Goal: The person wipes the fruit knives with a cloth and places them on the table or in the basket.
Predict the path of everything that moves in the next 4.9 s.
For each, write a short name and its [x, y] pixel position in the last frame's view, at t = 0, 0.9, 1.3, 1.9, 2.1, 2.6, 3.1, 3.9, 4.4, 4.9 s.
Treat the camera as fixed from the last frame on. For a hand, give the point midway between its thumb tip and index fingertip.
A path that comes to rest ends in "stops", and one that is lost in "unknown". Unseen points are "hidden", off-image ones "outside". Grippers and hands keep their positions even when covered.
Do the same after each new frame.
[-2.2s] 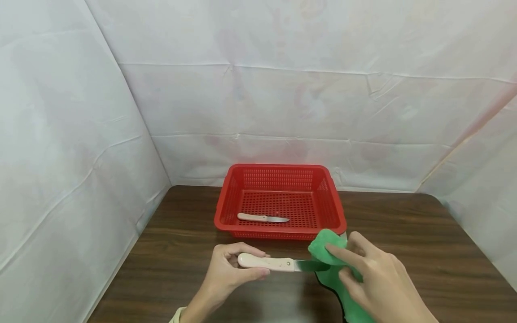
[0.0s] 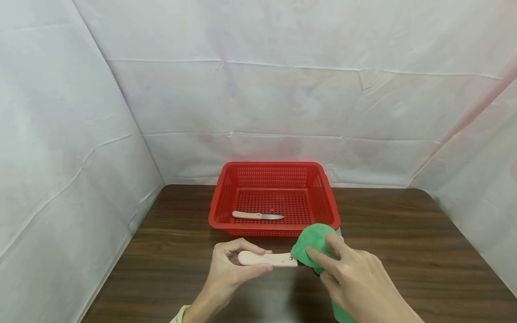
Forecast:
pale pink-handled fruit knife: [280, 260] [269, 259] [268, 260] [271, 259] [273, 258] [276, 258] [268, 260] [267, 259] [274, 259] [274, 259]
green cloth: [317, 250] [325, 268] [325, 269] [326, 262] [324, 259] [314, 249] [319, 266] [324, 264] [317, 256] [312, 255]
left hand: [265, 263] [251, 262] [250, 263] [252, 263] [255, 262] [259, 261] [250, 263] [249, 263] [256, 263] [257, 262]
right hand: [317, 263] [326, 268] [326, 266] [328, 258] [325, 256] [312, 266] [318, 266] [327, 263] [319, 261] [310, 268]

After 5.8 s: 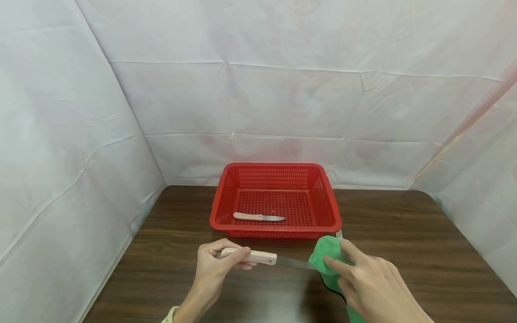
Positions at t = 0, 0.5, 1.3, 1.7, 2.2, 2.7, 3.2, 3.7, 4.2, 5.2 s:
green cloth: [332, 272] [333, 273] [337, 267] [316, 260] [314, 260] [322, 268] [327, 270] [324, 260] [312, 259] [322, 267]
left hand: [246, 253] [246, 251] [252, 260] [261, 261] [260, 262] [253, 261] [251, 261] [257, 262] [259, 261] [247, 260]
right hand: [335, 268] [337, 272] [338, 258] [316, 259] [315, 270] [325, 269] [330, 267] [326, 258] [312, 271] [327, 267]

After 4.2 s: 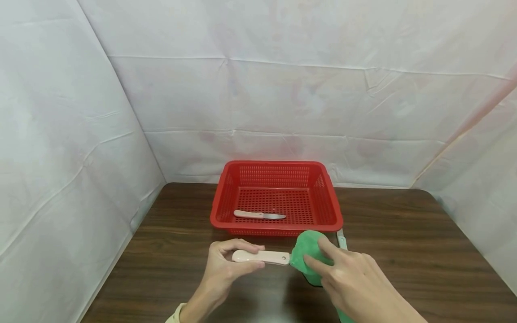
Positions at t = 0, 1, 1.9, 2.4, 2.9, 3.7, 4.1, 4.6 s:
green cloth: [313, 258] [324, 267] [311, 256] [318, 265] [323, 269] [313, 258] [316, 264] [331, 270]
left hand: [259, 261] [248, 260] [258, 259] [250, 260] [248, 261] [261, 262] [259, 261] [248, 256]
right hand: [313, 271] [330, 267] [315, 266] [321, 271] [326, 269] [317, 268] [321, 272] [336, 269]

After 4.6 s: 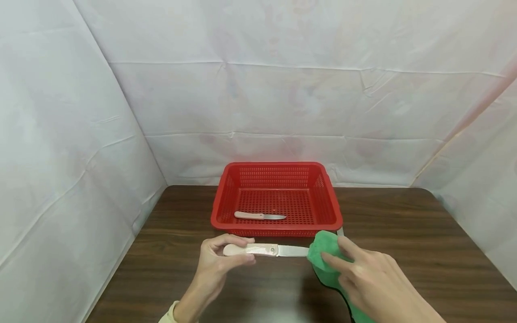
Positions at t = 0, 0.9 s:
pale pink-handled fruit knife: [268, 249] [267, 215]
green cloth: [330, 267] [344, 277]
left hand: [248, 255] [249, 216]
right hand: [334, 267] [346, 272]

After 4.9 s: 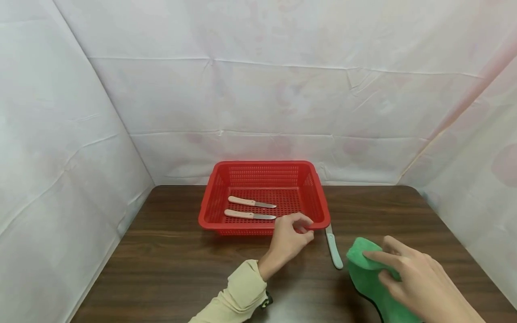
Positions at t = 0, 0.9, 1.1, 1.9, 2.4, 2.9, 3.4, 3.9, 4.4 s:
green cloth: hidden [380, 279] [379, 280] [381, 284] [385, 285] [387, 286] [385, 281] [377, 274] [349, 265]
mint green-handled fruit knife: [332, 242] [331, 240] [331, 240] [336, 238] [336, 243] [337, 246] [332, 241] [310, 247] [291, 258]

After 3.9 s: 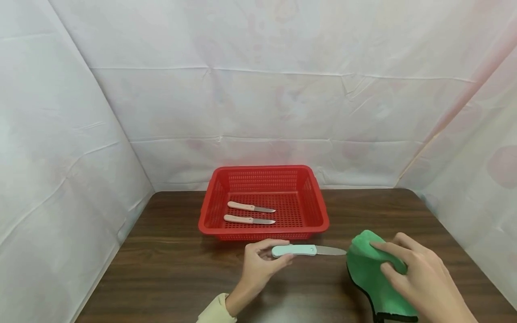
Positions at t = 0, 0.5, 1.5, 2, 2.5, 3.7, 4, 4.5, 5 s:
green cloth: [375, 275] [347, 267] [310, 263] [328, 274] [329, 272] [314, 272] [320, 274] [324, 270] [316, 264]
mint green-handled fruit knife: [309, 250] [290, 261] [276, 268] [269, 268] [269, 270] [270, 272] [266, 272] [266, 271] [273, 271]
left hand: [291, 253] [267, 267] [254, 275] [244, 276] [245, 280] [247, 278] [242, 280] [242, 281] [250, 280]
right hand: [380, 257] [349, 251] [313, 276] [331, 276] [332, 269] [317, 281] [323, 281] [327, 273] [318, 266]

